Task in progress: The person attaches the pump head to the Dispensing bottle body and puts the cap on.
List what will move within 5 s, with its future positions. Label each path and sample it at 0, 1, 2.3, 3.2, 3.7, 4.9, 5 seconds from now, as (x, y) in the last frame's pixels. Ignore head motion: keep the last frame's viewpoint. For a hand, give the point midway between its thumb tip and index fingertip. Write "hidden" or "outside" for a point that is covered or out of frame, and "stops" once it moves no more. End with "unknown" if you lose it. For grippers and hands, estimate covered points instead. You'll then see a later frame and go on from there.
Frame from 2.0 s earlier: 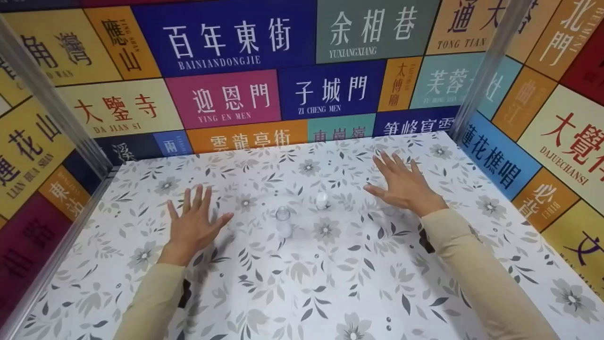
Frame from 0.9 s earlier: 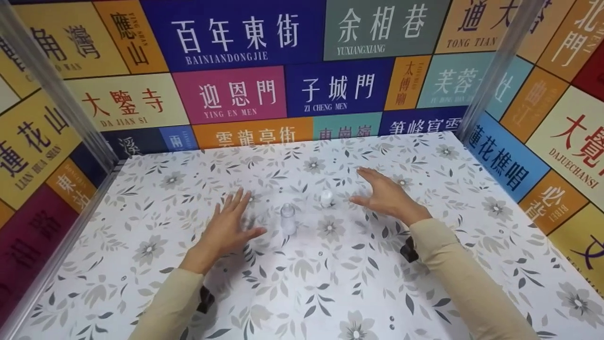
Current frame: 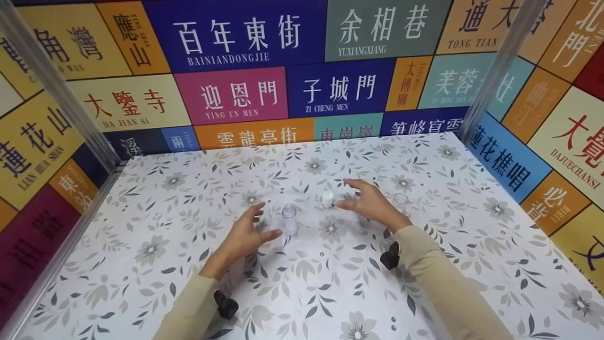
white pump head: (328, 198) (328, 198) (328, 196) (328, 194) (325, 191) (316, 190) (315, 189)
left hand: (279, 212) (292, 212) (301, 210) stops
right hand: (347, 186) (336, 190) (331, 193) (332, 192) (328, 188) (318, 187) (316, 186)

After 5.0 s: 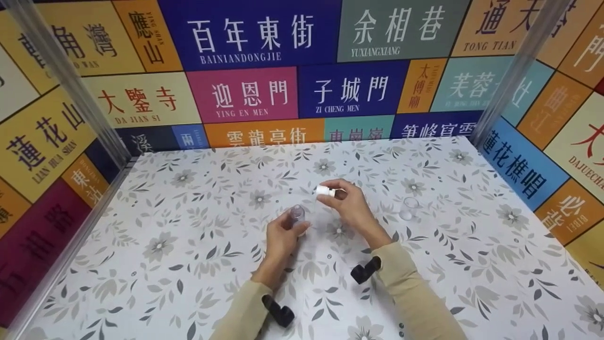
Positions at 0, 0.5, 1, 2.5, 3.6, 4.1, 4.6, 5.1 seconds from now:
white pump head: (325, 191) (318, 189) (312, 190) (296, 202) stops
right hand: (326, 187) (321, 183) (316, 184) (301, 195) stops

